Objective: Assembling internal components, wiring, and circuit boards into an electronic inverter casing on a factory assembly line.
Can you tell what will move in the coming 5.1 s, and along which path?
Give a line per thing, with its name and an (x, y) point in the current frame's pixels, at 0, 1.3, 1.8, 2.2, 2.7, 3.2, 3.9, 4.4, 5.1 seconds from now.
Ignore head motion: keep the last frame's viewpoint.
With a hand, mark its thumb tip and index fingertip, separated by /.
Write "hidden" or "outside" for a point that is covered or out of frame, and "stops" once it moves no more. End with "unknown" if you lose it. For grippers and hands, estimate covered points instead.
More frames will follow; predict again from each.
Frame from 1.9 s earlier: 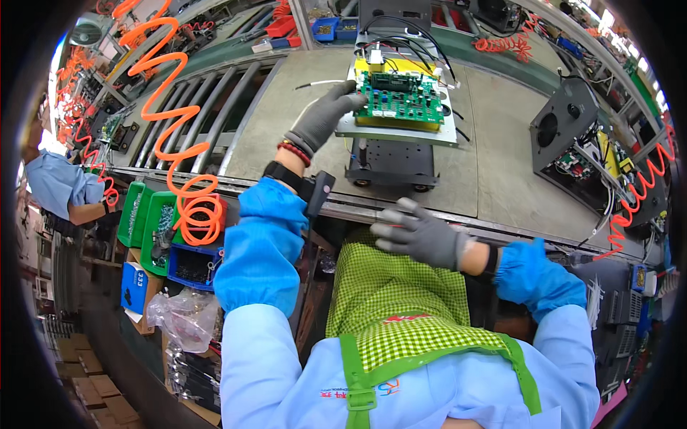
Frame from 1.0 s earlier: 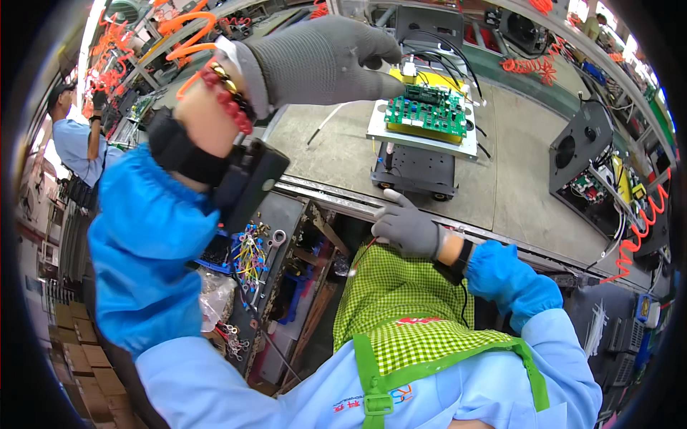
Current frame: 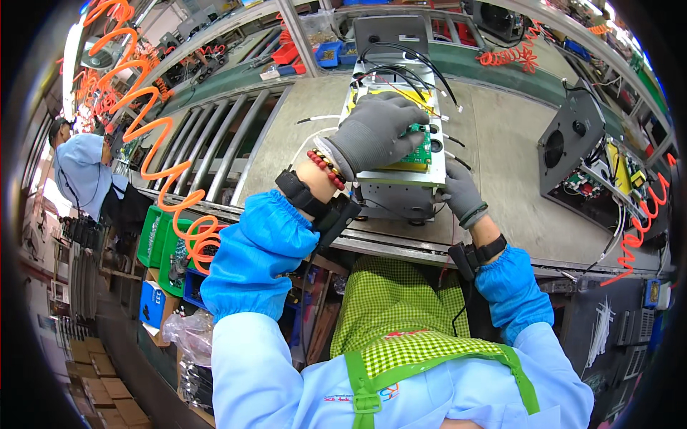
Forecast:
inverter chassis with green circuit board: (399, 116) (399, 116) (391, 125) (382, 124) (382, 125) (396, 121) (419, 101) (392, 121) (392, 121)
red wire with white connector: hidden (420, 127) (339, 192) stops
left hand: (418, 133)/(422, 116) (403, 108)/(408, 102) (376, 212)/(341, 184) (343, 199)/(331, 180) (358, 225)/(335, 200) (364, 233)/(338, 198) (302, 315)/(295, 284) (173, 366)/(174, 366) (182, 284)/(183, 281)
right hand: (433, 168)/(424, 171) (442, 208)/(439, 188) (429, 226)/(430, 207) (377, 253)/(379, 227) (482, 155)/(485, 145) (472, 101)/(477, 95) (496, 119)/(498, 120) (500, 107)/(499, 87) (396, 249)/(385, 231)

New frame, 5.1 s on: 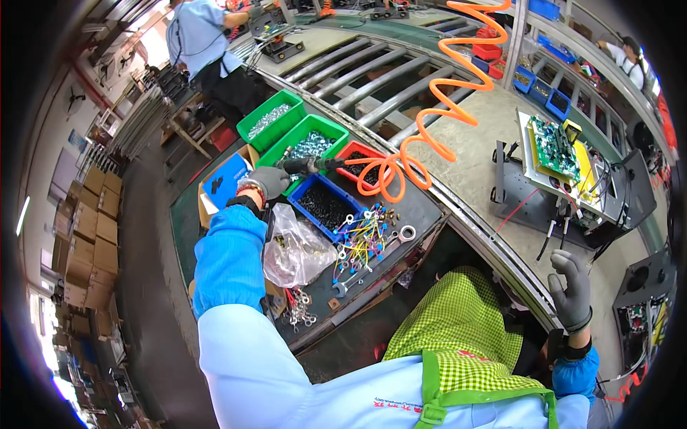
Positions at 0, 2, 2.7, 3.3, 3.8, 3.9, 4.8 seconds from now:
red wire with white connector: (521, 206) (521, 206) (521, 206) (521, 206) (514, 200) (506, 207) (505, 195)
black-sleeved metal busbar: hidden (207, 271) (350, 277) (513, 260) (529, 241) (524, 232) (512, 236)
left hand: (287, 182)/(286, 181) (220, 282)/(216, 284) (519, 293)/(515, 309) (506, 199)/(498, 200) (512, 207)/(503, 211) (502, 215)/(497, 222) (507, 234)/(502, 238)
right hand: (554, 280)/(557, 261) (477, 295)/(461, 297) (504, 291)/(508, 271) (502, 281)/(492, 288) (526, 239)/(518, 243) (527, 229)/(521, 231) (515, 247)/(508, 242)

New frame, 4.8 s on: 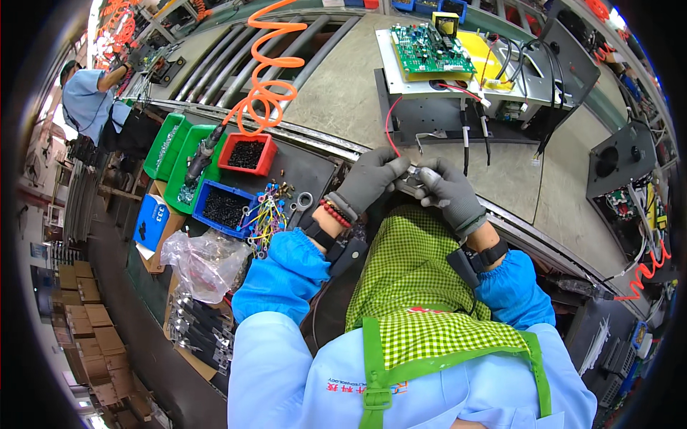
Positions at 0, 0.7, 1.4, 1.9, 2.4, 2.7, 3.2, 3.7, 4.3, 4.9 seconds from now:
red wire with white connector: (388, 120) (392, 122) (375, 80) (456, 95) stops
black-sleeved metal busbar: (416, 161) (422, 155) (403, 134) (421, 121) (419, 127) (414, 134) (424, 143) (403, 127) stops
small silver bolt: (412, 171) (423, 173) (392, 116) hidden hidden hidden hidden hidden hidden hidden
left hand: (407, 161)/(406, 167) (421, 156)/(420, 160) (391, 103)/(388, 103) (414, 113)/(416, 114) (415, 108)/(420, 109) (420, 117)/(421, 118) (430, 133)/(432, 129) (415, 116)/(421, 102) (403, 117)/(406, 101) (411, 120)/(409, 101)
right hand: (423, 171)/(417, 168) (424, 181)/(425, 157) (423, 135)/(420, 128) (433, 120)/(441, 113) (436, 129)/(438, 119) (434, 130)/(432, 119) (416, 152)/(410, 153) (411, 132)/(404, 127) (404, 135)/(397, 128) (406, 127)/(403, 132)

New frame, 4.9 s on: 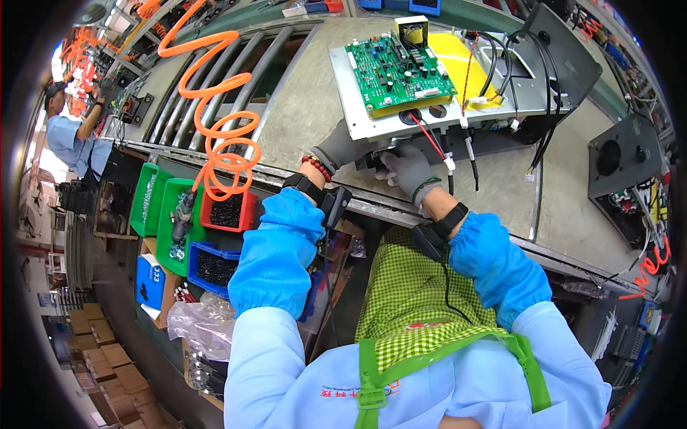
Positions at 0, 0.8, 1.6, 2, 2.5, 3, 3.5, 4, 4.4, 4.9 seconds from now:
black-sleeved metal busbar: (376, 157) (371, 156) (380, 158) (385, 163) (385, 159) (388, 156) (386, 157) (386, 158) (385, 156) (393, 163)
left hand: (388, 145)/(383, 122) (386, 140)/(385, 117) (393, 140)/(392, 121) (397, 135)/(395, 121) (398, 136)/(396, 120) (397, 136)/(396, 120) (397, 134)/(398, 118) (396, 137)/(395, 120) (397, 136)/(394, 118) (392, 147)/(390, 124)
right hand: (384, 153)/(381, 157) (377, 145)/(378, 153) (386, 150)/(388, 156) (390, 148)/(390, 155) (392, 148)/(389, 156) (393, 147)/(391, 150) (394, 150)/(392, 151) (396, 147)/(393, 145) (395, 147)/(393, 145) (451, 143)/(457, 136)

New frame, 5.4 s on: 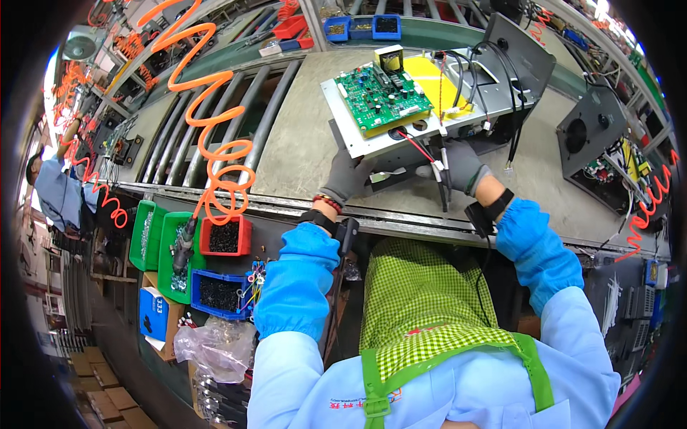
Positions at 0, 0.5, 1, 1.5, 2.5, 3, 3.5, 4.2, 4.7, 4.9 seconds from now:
inverter chassis with green circuit board: (438, 105) (439, 105) (448, 104) (446, 117) stops
gray pneumatic screwdriver: hidden hidden hidden hidden hidden (563, 256) (584, 267) (498, 277) (477, 287) (491, 279)
brass bolt: hidden hidden hidden hidden hidden hidden hidden (449, 195) (431, 215) (452, 185)
left hand: (373, 160)/(369, 150) (367, 152)/(367, 152) (377, 150)/(373, 143) (271, 277)/(266, 255) (224, 300)/(222, 288) (268, 293)/(268, 272) (257, 327)/(258, 297) (436, 179)/(454, 189) (429, 201)/(438, 207) (397, 183)/(390, 176)
right hand: (420, 175)/(431, 156) (414, 185)/(437, 186) (425, 185)/(438, 178) (444, 166)/(450, 161) (525, 246)/(530, 231) (574, 266)/(579, 253) (594, 295)/(593, 278) (506, 320)/(496, 296) (483, 323)/(475, 304) (493, 314)/(482, 299)

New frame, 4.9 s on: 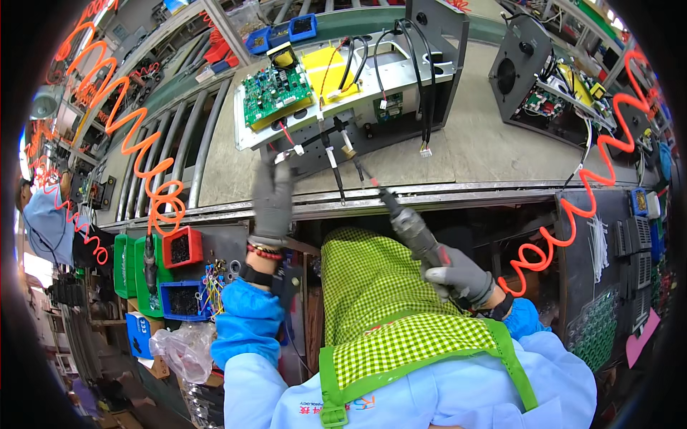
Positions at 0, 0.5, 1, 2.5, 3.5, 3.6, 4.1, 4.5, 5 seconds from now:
inverter chassis with green circuit board: (346, 94) (346, 94) (343, 93) (340, 99) (355, 95) (362, 91) (368, 86) stops
gray pneumatic screwdriver: (419, 238) (431, 211) (412, 200) (399, 218) (388, 205) (395, 202) (412, 196) (404, 192) (394, 188)
brass bolt: (349, 152) (379, 128) (365, 129) hidden hidden hidden hidden hidden hidden
left hand: (293, 164)/(290, 160) (320, 147)/(313, 127) (326, 137)/(317, 136) (344, 151)/(333, 146) (347, 141)/(339, 133) (354, 144)/(347, 138) (387, 129)/(371, 134) (365, 171)/(349, 172) (367, 166)/(351, 165)
right hand: (427, 275)/(418, 263) (434, 243)/(426, 230) (413, 230)/(410, 222) (393, 252)/(399, 234) (377, 229)/(379, 225) (384, 229)/(383, 222) (404, 220)/(405, 219) (395, 212)/(396, 214) (382, 206)/(378, 214)

